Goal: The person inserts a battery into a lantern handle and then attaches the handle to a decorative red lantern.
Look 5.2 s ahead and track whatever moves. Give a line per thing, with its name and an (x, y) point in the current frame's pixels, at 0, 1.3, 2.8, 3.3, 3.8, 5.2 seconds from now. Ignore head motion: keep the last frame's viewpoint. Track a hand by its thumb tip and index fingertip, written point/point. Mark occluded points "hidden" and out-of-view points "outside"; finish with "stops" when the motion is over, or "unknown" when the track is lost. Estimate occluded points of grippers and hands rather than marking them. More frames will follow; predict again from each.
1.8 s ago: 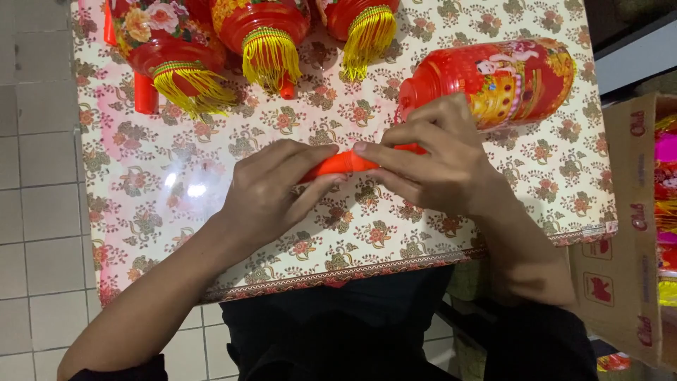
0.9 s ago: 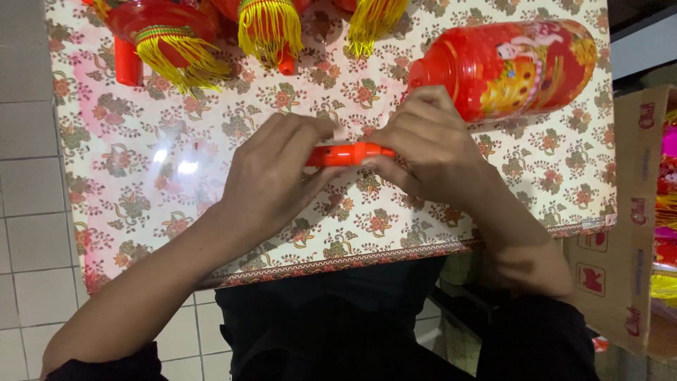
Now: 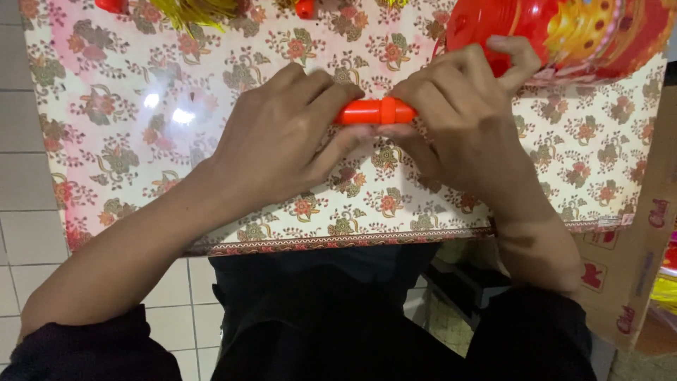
orange plastic lantern handle: (344, 112) (356, 101) (347, 58) (336, 26) (338, 44) (339, 54)
red lantern with child and gold picture: (561, 30) (561, 30) (559, 25) (483, 38) (481, 36) (516, 23)
orange handle cap with wire: (398, 110) (411, 101) (385, 5) outside (362, 1) outside
left hand: (365, 130)/(354, 95) (348, 100)/(352, 74) (332, 76)/(365, 25) (321, 56)/outside (318, 63)/(352, 27) (326, 80)/(352, 7)
right hand: (367, 119)/(401, 107) (389, 120)/(415, 83) (530, 55)/(609, 70) (550, 84)/outside (547, 91)/outside (497, 140)/outside

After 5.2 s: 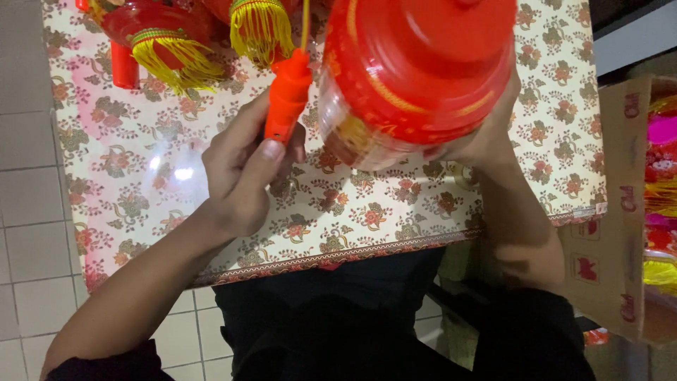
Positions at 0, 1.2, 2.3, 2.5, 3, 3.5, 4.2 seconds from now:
orange plastic lantern handle: (282, 119) (271, 95) (297, 136) (307, 138) (328, 156) (312, 142) (316, 136)
red lantern with child and gold picture: (413, 79) (448, 50) (437, 72) (469, 80) stops
orange handle cap with wire: (294, 72) (289, 45) (349, 137) (358, 139) (360, 152) (374, 132) (379, 134)
left hand: (273, 139)/(289, 84) (271, 118)/(270, 62) (327, 121)/(317, 122) (316, 129)/(329, 125) (326, 143)/(326, 139) (314, 137)/(307, 123) (315, 144)/(302, 120)
right hand: (428, 166)/(473, 16) (461, 106)/outside (399, 135)/(414, 42) (349, 170)/(352, 120) (346, 142)/(356, 135) (368, 143)/(366, 121) (371, 152)/(371, 120)

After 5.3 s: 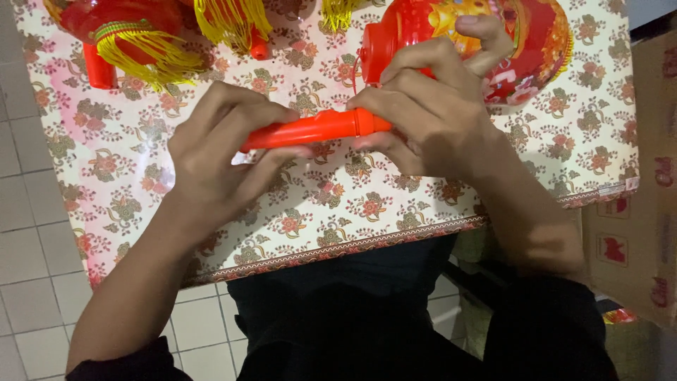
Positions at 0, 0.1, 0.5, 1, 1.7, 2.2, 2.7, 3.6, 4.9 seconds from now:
orange plastic lantern handle: (300, 131) (302, 128) (302, 134) (289, 119) (357, 159) (362, 170) (371, 158) (386, 122) (383, 114)
orange handle cap with wire: (370, 122) (370, 121) (361, 125) (362, 104) (368, 128) stops
blue and white battery: hidden hidden hidden (306, 84) (394, 152) (495, 128) (484, 106) stops
left hand: (313, 152)/(291, 111) (300, 142)/(291, 115) (318, 152)/(304, 121) (284, 126)/(305, 128) (348, 166)/(356, 154) (361, 177)/(365, 163) (361, 167)/(368, 142) (398, 117)/(403, 115) (395, 130)/(385, 103)
right hand: (356, 144)/(358, 102) (351, 144)/(358, 99) (343, 131)/(348, 103) (349, 99)/(361, 93) (388, 165)/(393, 140) (509, 128)/(510, 119) (446, 167)/(392, 121) (421, 158)/(405, 130) (493, 151)/(506, 139)

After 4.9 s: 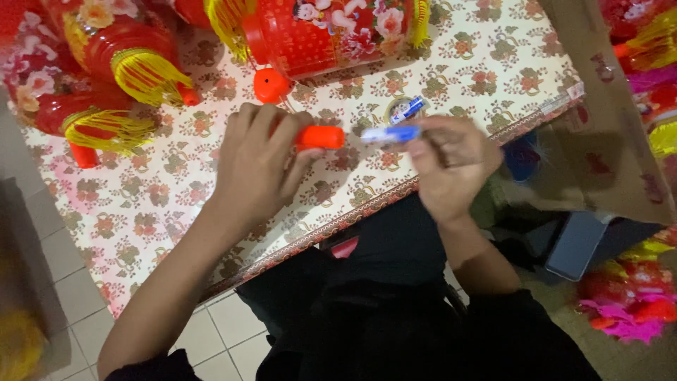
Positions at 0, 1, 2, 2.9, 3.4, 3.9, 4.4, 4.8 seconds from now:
orange plastic lantern handle: (309, 137) (186, 115) (244, 137) (249, 138) (234, 127) (235, 126) (224, 121) (230, 122)
orange handle cap with wire: (310, 151) (310, 151) (284, 117) (280, 121) (276, 108) (272, 107) (268, 103) (263, 105)
blue and white battery: (389, 134) (398, 122) (394, 88) stops
left hand: (320, 147)/(312, 126) (181, 118)/(209, 110) (252, 143)/(246, 118) (259, 143)/(249, 123) (245, 134)/(232, 117) (247, 130)/(231, 113) (234, 133)/(216, 111) (243, 129)/(234, 116)
right hand: (411, 136)/(416, 122) (368, 121)/(367, 110) (281, 130)/(271, 110) (279, 132)/(271, 112) (271, 122)/(269, 104) (265, 121)/(260, 102) (260, 118)/(261, 100) (252, 119)/(248, 100)

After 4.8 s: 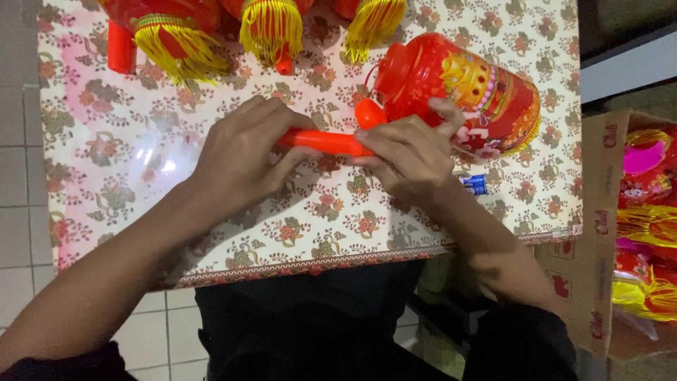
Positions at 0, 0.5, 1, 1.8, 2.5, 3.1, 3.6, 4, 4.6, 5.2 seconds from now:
orange plastic lantern handle: (313, 140) (325, 136) (347, 139) (317, 120) (284, 108) (265, 108) (235, 85) (268, 97) outside (287, 12)
red lantern with child and gold picture: (463, 95) (463, 95) (463, 95) (461, 76) (464, 51) (387, 85) (320, 142) (349, 91) (250, 33) (363, 45)
orange handle cap with wire: (362, 146) (361, 144) (384, 140) (357, 117) (308, 71) (288, 63) (226, 28) (250, 42) outside outside
left hand: (315, 149)/(310, 130) (331, 146)/(321, 125) (333, 150)/(330, 121) (316, 130)/(309, 117) (282, 95)/(294, 131) (263, 91)/(284, 119) (218, 68)/(254, 101) (277, 125)/(282, 70) (191, 48)/(220, 16) (321, 56)/(312, 9)
right hand: (348, 156)/(353, 136) (345, 155)/(350, 130) (364, 150)/(365, 127) (404, 130)/(446, 33) (488, 96)/outside (440, 120)/(430, 43) (346, 200)/(393, 65) (383, 144)/(420, 49) (380, 155)/(354, 131) (374, 132)/(441, 54)

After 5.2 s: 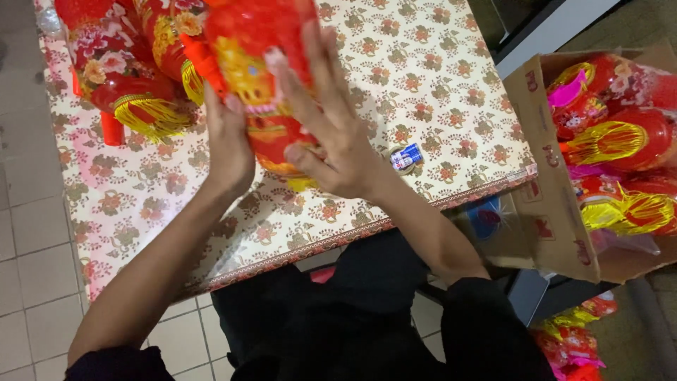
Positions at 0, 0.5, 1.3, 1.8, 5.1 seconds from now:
orange plastic lantern handle: (212, 74) (249, 110) (293, 106) (253, 101) (535, 254)
red lantern with child and gold picture: (270, 79) (301, 77) (341, 107) (292, 99) (546, 294)
orange handle cap with wire: (194, 49) (241, 62) (295, 87) (245, 76) hidden
left hand: (244, 97)/(234, 67) (256, 110)/(237, 77) (303, 123)/(300, 93) (276, 122)/(242, 86) (236, 158)/(209, 130)
right hand: (287, 138)/(297, 67) (309, 110)/(349, 31) (363, 124)/(386, 83) (334, 140)/(331, 113) unknown

